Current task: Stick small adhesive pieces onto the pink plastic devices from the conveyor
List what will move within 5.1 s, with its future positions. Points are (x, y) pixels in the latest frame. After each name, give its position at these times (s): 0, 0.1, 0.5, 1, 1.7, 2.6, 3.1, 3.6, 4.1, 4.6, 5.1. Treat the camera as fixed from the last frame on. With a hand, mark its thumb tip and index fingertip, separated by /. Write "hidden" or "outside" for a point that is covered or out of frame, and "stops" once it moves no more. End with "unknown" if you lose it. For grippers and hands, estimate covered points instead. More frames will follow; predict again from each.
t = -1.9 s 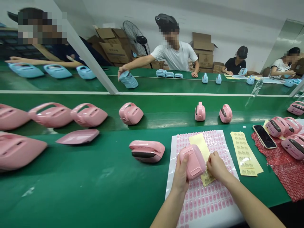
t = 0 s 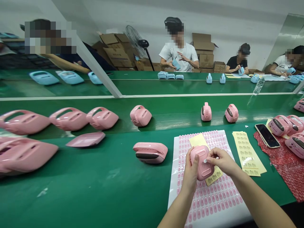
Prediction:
small grey label sticker: (205, 161) (205, 161) (204, 161) (204, 161) hidden (202, 164) (201, 162) (200, 160) stops
right hand: (206, 160)/(209, 160) (206, 160)/(209, 160) (207, 160)/(208, 163) (206, 157)/(208, 159) (211, 164)/(206, 157) (209, 167)/(202, 170) (208, 165)/(204, 167) (206, 165)/(200, 164) (206, 164)/(198, 160) (208, 162)/(204, 156) (205, 163)/(201, 162)

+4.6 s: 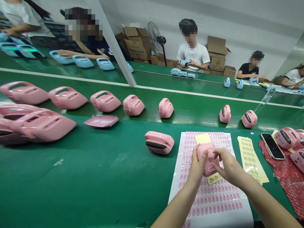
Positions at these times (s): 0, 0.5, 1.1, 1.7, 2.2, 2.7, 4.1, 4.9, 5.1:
pink plastic device with handle: (208, 158) (207, 157) (206, 158) (199, 178) (200, 172) (200, 172) (206, 164) stops
small grey label sticker: (206, 155) (206, 155) (228, 148) (222, 151) (224, 157) hidden hidden hidden hidden
left hand: (205, 150)/(200, 144) (206, 147)/(201, 143) (204, 147)/(199, 144) (180, 163)/(206, 162) (184, 159)/(201, 160) (183, 158)/(201, 157) (205, 154)/(198, 150) (205, 154)/(198, 150) (202, 153)/(196, 150)
right hand: (215, 161)/(211, 154) (212, 161)/(208, 159) (226, 150)/(227, 145) (223, 153)/(225, 148) (223, 160)/(225, 155) (217, 167)/(217, 155) (213, 164)/(214, 147) (212, 165)/(213, 147) (208, 164)/(216, 144)

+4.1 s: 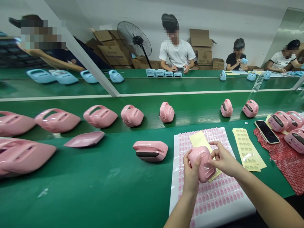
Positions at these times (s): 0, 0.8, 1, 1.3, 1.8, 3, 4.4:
pink plastic device with handle: (201, 163) (201, 164) (200, 164) (199, 165) (197, 166) (189, 159) (190, 164)
left hand: (198, 155)/(192, 150) (198, 154)/(192, 151) (195, 154)/(191, 151) (195, 156)/(190, 151) (191, 158)/(194, 152) (181, 158)/(189, 146) (179, 163)/(187, 152)
right hand: (208, 163)/(208, 145) (207, 163)/(207, 145) (203, 163)/(209, 142) (201, 160)/(207, 142) (196, 170)/(207, 142) (200, 152)/(206, 143) (207, 172)/(198, 161)

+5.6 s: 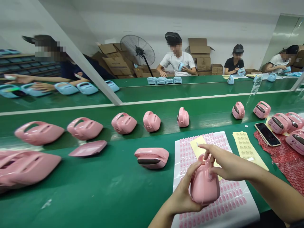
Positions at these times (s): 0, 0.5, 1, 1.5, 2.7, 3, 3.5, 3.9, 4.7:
pink plastic device with handle: (205, 182) (204, 182) (204, 183) (211, 183) (270, 107) stops
pink plastic device with handle: (262, 110) (262, 110) (262, 110) (262, 110) (242, 109) (235, 118) (193, 164) (176, 171) (194, 163)
left hand: (201, 206)/(200, 165) (201, 206)/(200, 163) (201, 205)/(199, 165) (208, 221)/(199, 161) (209, 151)/(206, 143) (211, 151)/(209, 143) (179, 179)/(191, 161) (171, 171)/(174, 163) (194, 155)/(191, 149)
right hand: (213, 170)/(197, 146) (211, 171)/(197, 145) (211, 174)/(196, 150) (213, 161)/(206, 146) (246, 106)/(252, 100) (244, 114)/(254, 106) (217, 148)/(218, 144) (209, 163)/(210, 165) (212, 159)/(215, 160)

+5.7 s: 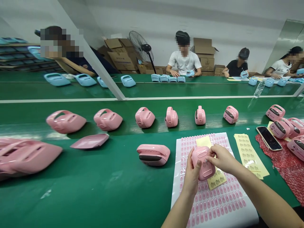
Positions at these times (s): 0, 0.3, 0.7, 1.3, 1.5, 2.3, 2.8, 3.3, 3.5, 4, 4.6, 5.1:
pink plastic device with handle: (203, 163) (203, 165) (191, 163) (193, 164) (190, 164) (193, 164) (193, 164) (195, 165) (197, 165) (209, 176) stops
small pink oval sticker: hidden hidden hidden hidden (209, 142) (203, 163) (201, 163) (200, 165) hidden hidden hidden hidden
left hand: (199, 158)/(194, 148) (205, 163)/(194, 149) (187, 159)/(188, 153) (190, 160)/(187, 153) (182, 160)/(187, 153) (182, 163)/(191, 151) (181, 163)/(191, 151) (185, 162)/(192, 151) (184, 166)/(191, 152) (206, 196)/(200, 159) stops
right hand: (207, 158)/(209, 159) (210, 150)/(213, 152) (211, 171)/(211, 173) (213, 136)/(211, 139) (209, 142)/(208, 146) (204, 161)/(203, 166) (203, 161)/(203, 167) (205, 157)/(213, 154) (217, 144)/(219, 141) (212, 167)/(212, 166) (211, 170)/(211, 169) (211, 168)/(212, 170)

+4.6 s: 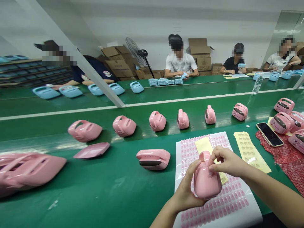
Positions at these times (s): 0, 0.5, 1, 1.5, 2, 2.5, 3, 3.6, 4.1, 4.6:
pink plastic device with handle: (207, 178) (207, 178) (207, 177) (219, 165) (229, 109) (234, 110) stops
pink plastic device with handle: (210, 115) (210, 115) (210, 115) (210, 115) (210, 115) (209, 106) (191, 158) (184, 166) (192, 167) (193, 167)
left hand: (205, 197)/(199, 163) (206, 197)/(199, 163) (205, 192)/(202, 165) (210, 182)/(199, 150) (208, 161)/(207, 153) (206, 158)/(205, 154) (176, 171)/(181, 158) (182, 157)/(184, 152) (192, 156)/(192, 149) (194, 155)/(192, 149)
right hand: (209, 171)/(210, 171) (209, 170)/(211, 171) (209, 176)/(209, 159) (223, 144)/(225, 150) (231, 108)/(232, 109) (212, 114)/(213, 114) (208, 155)/(207, 156) (210, 177)/(211, 177) (204, 161)/(208, 161) (202, 159)/(205, 160)

